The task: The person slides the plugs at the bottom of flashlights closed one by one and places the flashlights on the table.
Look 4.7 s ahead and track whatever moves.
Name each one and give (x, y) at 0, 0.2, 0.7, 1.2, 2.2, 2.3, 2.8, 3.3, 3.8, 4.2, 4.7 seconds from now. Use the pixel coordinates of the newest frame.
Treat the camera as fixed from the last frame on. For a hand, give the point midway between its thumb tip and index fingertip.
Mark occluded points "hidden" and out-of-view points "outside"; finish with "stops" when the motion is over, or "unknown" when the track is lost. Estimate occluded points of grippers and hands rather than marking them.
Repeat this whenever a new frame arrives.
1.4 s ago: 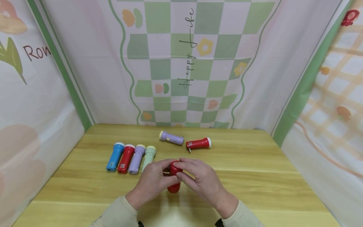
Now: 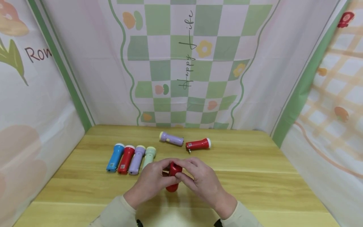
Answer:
all-red flashlight: (174, 176) (174, 176) (175, 177) (176, 177) (168, 167) (168, 166) (166, 163) (162, 160) stops
left hand: (188, 170) (189, 170) (187, 167) (187, 168) (180, 165) (179, 164) (178, 167) (178, 169) (173, 172) stops

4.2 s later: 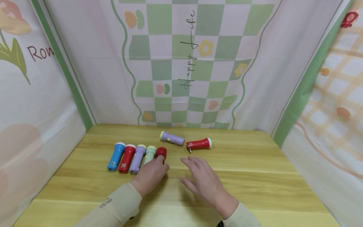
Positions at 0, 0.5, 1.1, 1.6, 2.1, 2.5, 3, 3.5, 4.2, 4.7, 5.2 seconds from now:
all-red flashlight: (161, 158) (161, 158) (162, 157) (161, 169) stops
left hand: (172, 171) (172, 172) (174, 170) (181, 160) (182, 151) (183, 147) (186, 144) (188, 142) (188, 144) (187, 146) (184, 147)

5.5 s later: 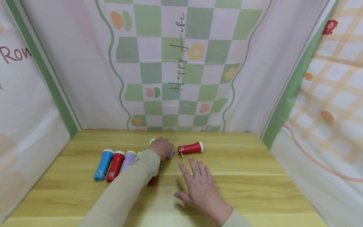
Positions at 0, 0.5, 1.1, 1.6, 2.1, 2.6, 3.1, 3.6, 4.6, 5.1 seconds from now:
purple flashlight with yellow rim: (163, 148) (162, 150) (162, 151) (166, 152) (171, 150) (173, 151) (174, 157) (175, 170) (173, 179) (173, 181)
left hand: (175, 153) (175, 153) (176, 155) (177, 154) (181, 147) (183, 150) (186, 157) (189, 165) (187, 169) (189, 171)
right hand: (185, 178) (185, 178) (184, 177) (185, 177) (186, 175) (188, 172) (191, 167) (192, 165) (186, 166) (185, 168)

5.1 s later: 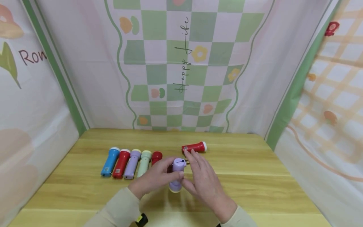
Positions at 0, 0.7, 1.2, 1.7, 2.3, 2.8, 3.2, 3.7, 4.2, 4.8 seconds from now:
right hand: (188, 164) (188, 167) (187, 169) (187, 170) (186, 172) (186, 173) (186, 174) stops

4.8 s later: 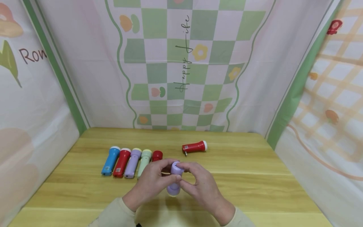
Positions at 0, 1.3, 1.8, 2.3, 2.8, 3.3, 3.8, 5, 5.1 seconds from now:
purple flashlight with yellow rim: (175, 178) (175, 179) (176, 178) (176, 178) (177, 176) (177, 175) (177, 172) (174, 164) (173, 164)
right hand: (184, 174) (184, 174) (185, 173) (185, 171) (186, 168) (186, 168) (186, 166) (194, 167) (194, 167)

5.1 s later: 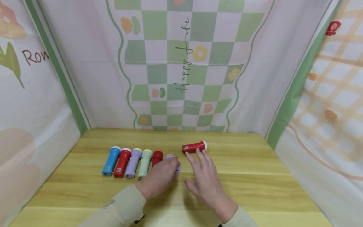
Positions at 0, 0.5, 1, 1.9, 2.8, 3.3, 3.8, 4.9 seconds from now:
purple flashlight with yellow rim: (173, 164) (170, 161) (168, 160) (168, 161) (168, 161) (168, 161) (167, 161) (168, 178)
left hand: (186, 168) (184, 173) (179, 175) (177, 177) (177, 177) (175, 177) (176, 176) (188, 159)

